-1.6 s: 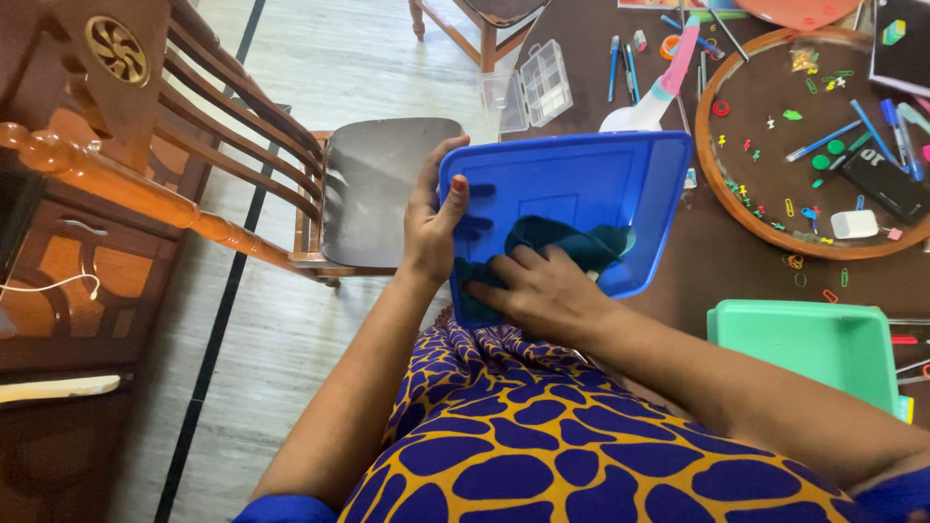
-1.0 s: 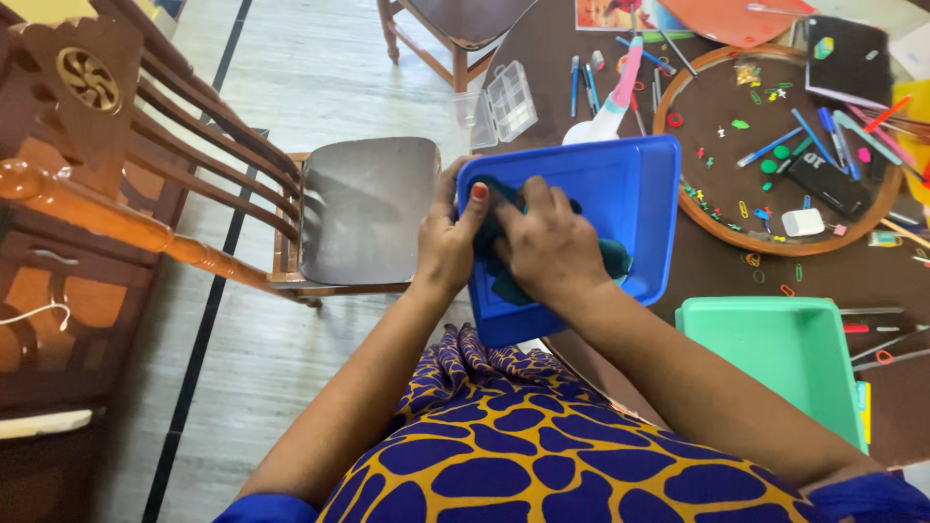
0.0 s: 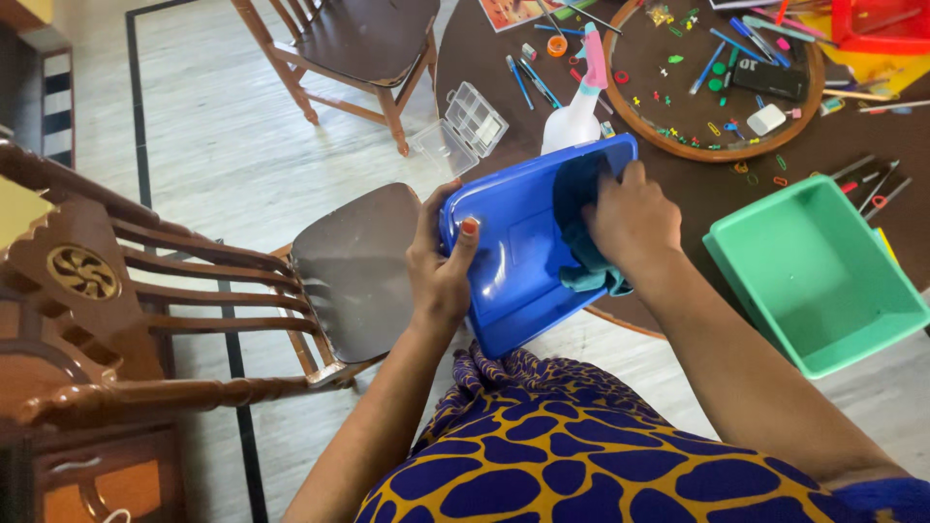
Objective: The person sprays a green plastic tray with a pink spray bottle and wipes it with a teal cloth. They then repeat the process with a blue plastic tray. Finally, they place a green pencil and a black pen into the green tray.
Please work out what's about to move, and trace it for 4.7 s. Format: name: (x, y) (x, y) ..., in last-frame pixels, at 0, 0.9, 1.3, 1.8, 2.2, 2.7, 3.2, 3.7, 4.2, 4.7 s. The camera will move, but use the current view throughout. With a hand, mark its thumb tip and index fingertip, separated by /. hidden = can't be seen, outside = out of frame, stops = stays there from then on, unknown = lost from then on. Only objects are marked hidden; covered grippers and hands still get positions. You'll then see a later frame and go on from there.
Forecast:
blue plastic tray: (541, 244) (533, 227) (503, 204) (541, 219) (505, 208) (488, 217) (462, 220) (474, 284) (470, 263) (473, 251)
teal cloth: (584, 225) (501, 291) (538, 188) (527, 253) (520, 274) (592, 262) (540, 307) (573, 306) (504, 253) (503, 240)
left hand: (474, 218)/(457, 186) (437, 215)/(433, 178) (408, 188)/(413, 162) (431, 197)/(435, 171) (393, 186)/(407, 161) (393, 184)/(403, 153) (370, 171)/(384, 174) (448, 289)/(426, 302) (408, 215)/(403, 267) (371, 217)/(415, 268)
right hand: (587, 215)/(603, 175) (457, 268)/(445, 238) (548, 169)/(547, 139) (461, 234)/(453, 203) (452, 302)/(439, 268) (560, 282)/(544, 265) (530, 306)/(522, 260) (543, 292)/(544, 242) (494, 298)/(470, 259) (460, 280)/(463, 251)

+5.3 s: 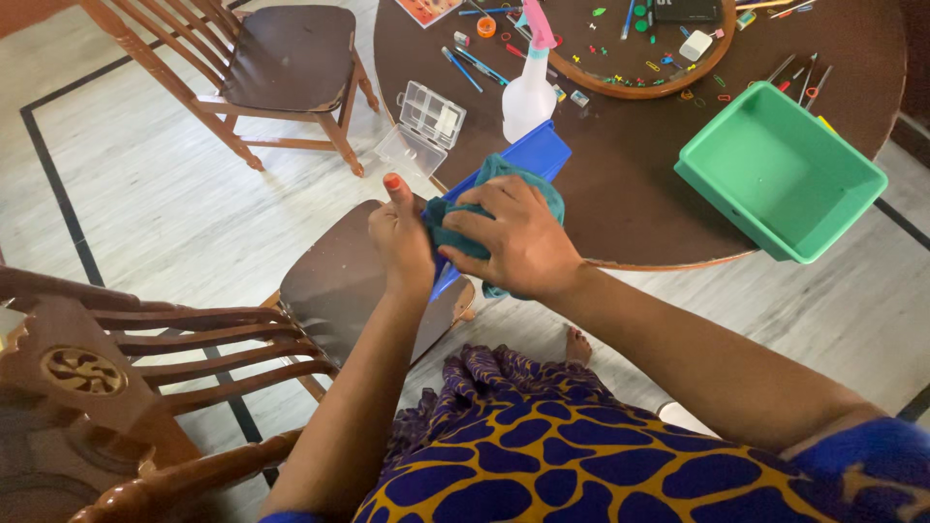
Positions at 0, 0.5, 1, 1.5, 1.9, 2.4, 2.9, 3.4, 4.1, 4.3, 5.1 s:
blue plastic tray: (494, 206) (488, 220) (474, 248) (460, 247) (469, 229) (466, 231) (461, 241) (491, 247) (478, 234) (480, 240) (474, 201)
teal cloth: (494, 215) (588, 216) (588, 251) (501, 238) (527, 217) (549, 237) (573, 254) (566, 248) (531, 249) (578, 217) (479, 268)
left hand: (391, 180)/(417, 235) (373, 198)/(378, 248) (427, 258)/(402, 260) (375, 238)/(403, 263) (371, 242)/(404, 265) (352, 253)/(399, 258) (363, 218)/(369, 257) (467, 255)/(448, 272) (388, 237)/(417, 271) (387, 231)/(414, 269) (377, 236)/(403, 222)
right hand: (454, 251)/(455, 223) (591, 140)/(580, 140) (562, 200)/(557, 191) (460, 254)/(461, 222) (488, 221)/(492, 197) (539, 191)/(536, 160) (557, 213)/(555, 205) (506, 246)/(514, 219) (515, 207)/(505, 190) (563, 163)/(558, 148) (439, 337)/(435, 258)

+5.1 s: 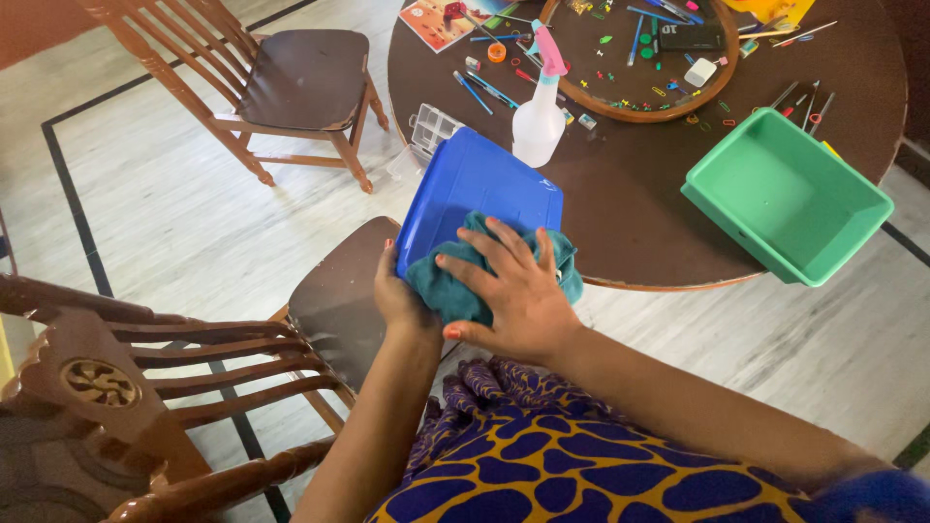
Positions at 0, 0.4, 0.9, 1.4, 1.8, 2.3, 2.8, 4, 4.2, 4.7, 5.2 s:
blue plastic tray: (482, 211) (522, 215) (528, 239) (517, 210) (501, 191) (483, 190) (475, 192) (561, 201) (612, 205) (661, 166) (651, 162)
teal cloth: (487, 273) (505, 248) (587, 173) (541, 222) (579, 171) (565, 234) (582, 214) (597, 336) (657, 319) (718, 305) (747, 280)
left hand: (387, 242)/(414, 230) (420, 226)/(445, 220) (435, 226)/(462, 226) (419, 213)/(441, 206) (403, 190)/(427, 181) (382, 203)/(407, 192) (374, 218)/(402, 201) (563, 282)/(541, 276) (584, 318)/(566, 304) (630, 293)/(616, 277) (608, 275)/(625, 259)
right hand: (446, 339)/(445, 263) (481, 272)/(461, 227) (556, 151)/(562, 107) (521, 230)/(508, 188) (549, 157)/(550, 117) (551, 224)/(542, 185) (582, 168)/(583, 149) (615, 288)/(597, 289) (673, 272)/(656, 273) (733, 259)/(717, 259) (752, 242)/(736, 239)

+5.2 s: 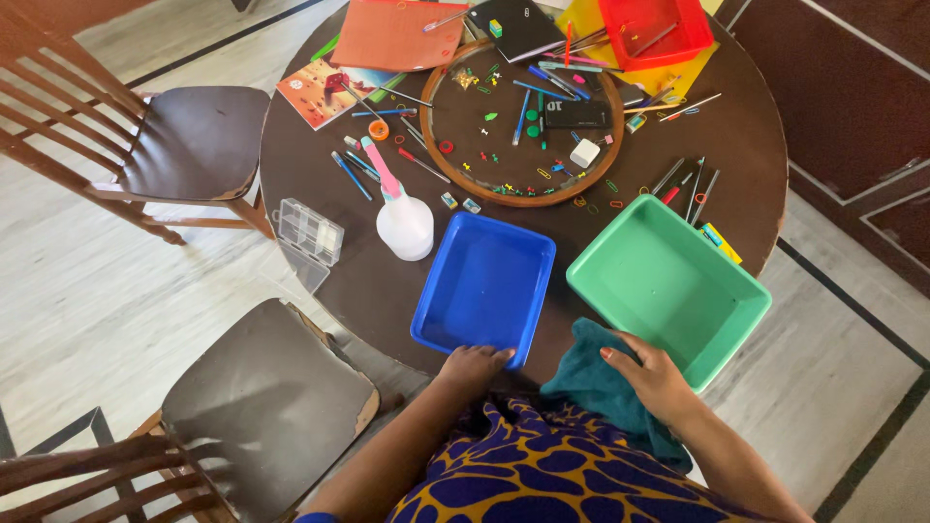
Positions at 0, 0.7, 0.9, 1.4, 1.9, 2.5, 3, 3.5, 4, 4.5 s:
blue plastic tray: (485, 288) (492, 291) (492, 291) (492, 291) (492, 291) (488, 302) (520, 300) (547, 307) (513, 286) (537, 299)
teal cloth: (607, 389) (564, 286) (517, 295) (424, 391) (474, 387) (527, 314) (489, 366) (498, 274) (484, 327) (543, 349)
left hand: (494, 368)/(511, 348) (525, 306)/(529, 289) (468, 322)/(482, 300) (381, 383)/(402, 356) (400, 345)/(415, 348) (439, 337)/(437, 340) (450, 355)/(445, 331) (473, 336)/(465, 308) (430, 322)/(434, 295) (464, 313)/(455, 282)
right hand: (606, 352)/(600, 341) (596, 220)/(557, 221) (583, 258)/(560, 226) (527, 367)/(503, 337) (527, 401)/(496, 380) (521, 294)/(523, 257) (459, 339)/(450, 311) (483, 220)/(479, 205) (482, 316)/(472, 304) (555, 351)/(534, 356)

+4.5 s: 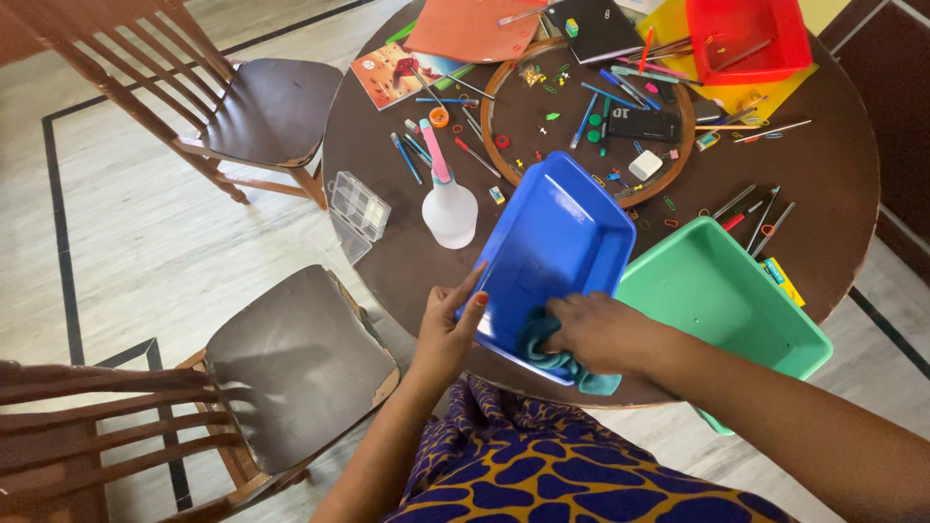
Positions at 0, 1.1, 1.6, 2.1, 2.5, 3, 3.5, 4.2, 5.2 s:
blue plastic tray: (552, 266) (539, 237) (564, 236) (542, 258) (536, 262) (525, 249) (514, 294) (529, 297) (550, 289)
teal cloth: (564, 349) (517, 294) (553, 279) (600, 220) (614, 315) (544, 357) (610, 371) (603, 363) (332, 326)
left hand: (489, 295)/(485, 263) (475, 274)/(474, 244) (495, 267)/(494, 232) (488, 272)/(488, 245) (503, 301)/(505, 268) (465, 277)/(466, 254) (444, 311)/(450, 300) (477, 319)/(450, 304) (326, 343)/(300, 301)
right hand: (577, 353)/(554, 354) (510, 341)/(504, 290) (532, 261)/(528, 222) (592, 211)/(575, 184) (584, 287)/(568, 261) (534, 356)/(509, 330) (607, 346)/(619, 313) (600, 341)/(610, 309) (450, 216)/(480, 176)

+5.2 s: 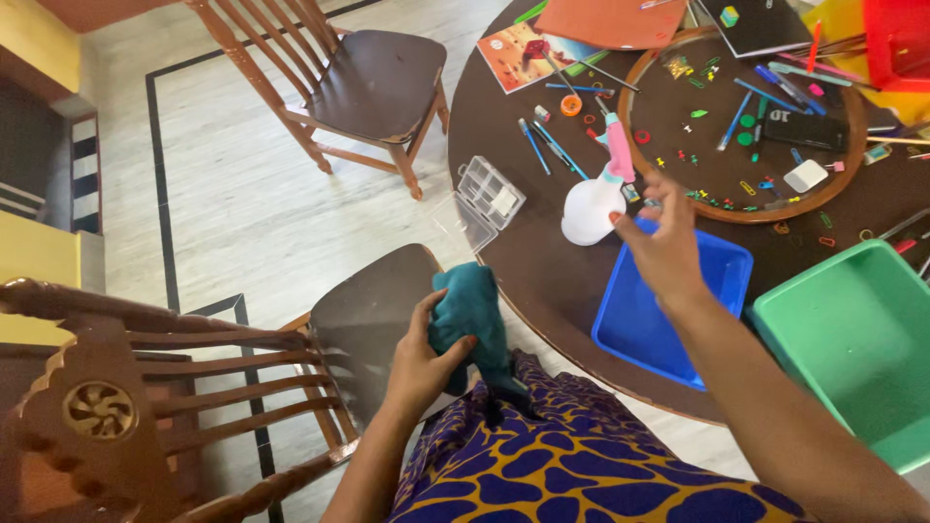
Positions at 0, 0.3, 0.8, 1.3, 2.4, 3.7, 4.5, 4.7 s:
teal cloth: (472, 323) (419, 328) (402, 335) (391, 341) (370, 364) stops
white spray bottle with pink nozzle: (596, 203) (592, 203) (591, 224) (460, 298) (409, 324) (426, 370) stops
left hand: (473, 341)/(443, 294) (405, 340)/(372, 299) (386, 337)/(356, 309) (376, 349)/(361, 344) (357, 365)/(354, 357) (411, 351)/(397, 302) (559, 332)/(555, 284) (616, 320)/(611, 274)
right hand: (611, 219)/(648, 178) (594, 166)/(623, 98) (624, 182)/(629, 142) (471, 278)/(456, 235) (401, 318)/(394, 288) (503, 332)/(512, 281) (693, 366)/(715, 321) (737, 352)/(752, 310)

